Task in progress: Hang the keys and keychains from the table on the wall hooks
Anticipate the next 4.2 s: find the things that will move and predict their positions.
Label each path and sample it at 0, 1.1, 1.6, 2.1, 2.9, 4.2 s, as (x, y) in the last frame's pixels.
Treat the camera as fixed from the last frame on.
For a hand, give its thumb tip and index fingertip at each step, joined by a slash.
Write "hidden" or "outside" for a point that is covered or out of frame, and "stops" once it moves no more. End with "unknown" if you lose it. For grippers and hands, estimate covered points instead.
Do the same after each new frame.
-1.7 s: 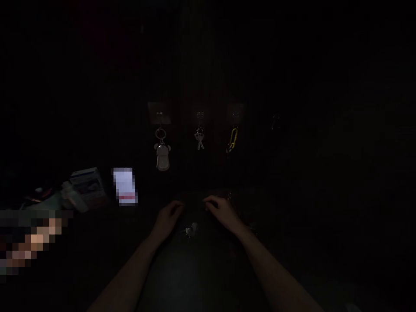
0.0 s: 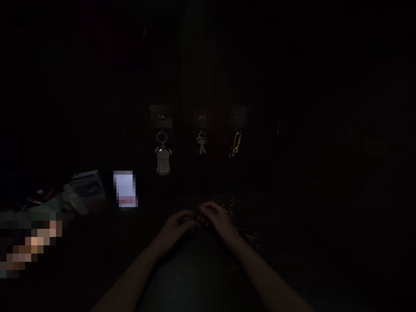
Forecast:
small bunch of silver keys: (197, 221) (195, 216) (198, 216) (211, 198) (207, 143) (204, 146)
left hand: (196, 221)/(198, 217) (195, 220)/(199, 211) (193, 216)/(194, 216) (186, 209)/(187, 209) (180, 205)/(181, 205) (181, 206)/(183, 207)
right hand: (200, 207)/(200, 209) (199, 214)/(197, 218) (206, 210)/(203, 212) (213, 190)/(212, 191) (211, 129)/(209, 131) (207, 179)/(200, 167)

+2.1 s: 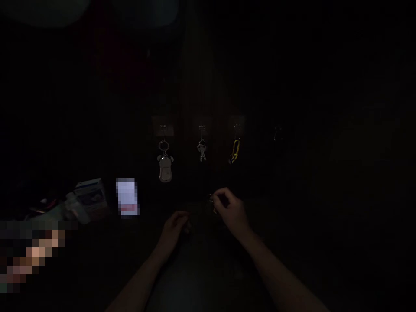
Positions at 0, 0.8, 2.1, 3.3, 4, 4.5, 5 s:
small bunch of silver keys: (213, 205) (207, 151) stops
left hand: (188, 216)/(189, 216) (182, 212)/(183, 212) (183, 213)/(185, 214) (180, 217)/(183, 219) (169, 230)/(172, 231) (82, 269)/(86, 275) (42, 282)/(36, 298)
right hand: (214, 197)/(214, 198) (211, 137)/(209, 139) (208, 186)/(201, 174) (214, 219)/(208, 219) (214, 222)/(210, 221) (196, 224)/(193, 221) (175, 250)/(174, 245)

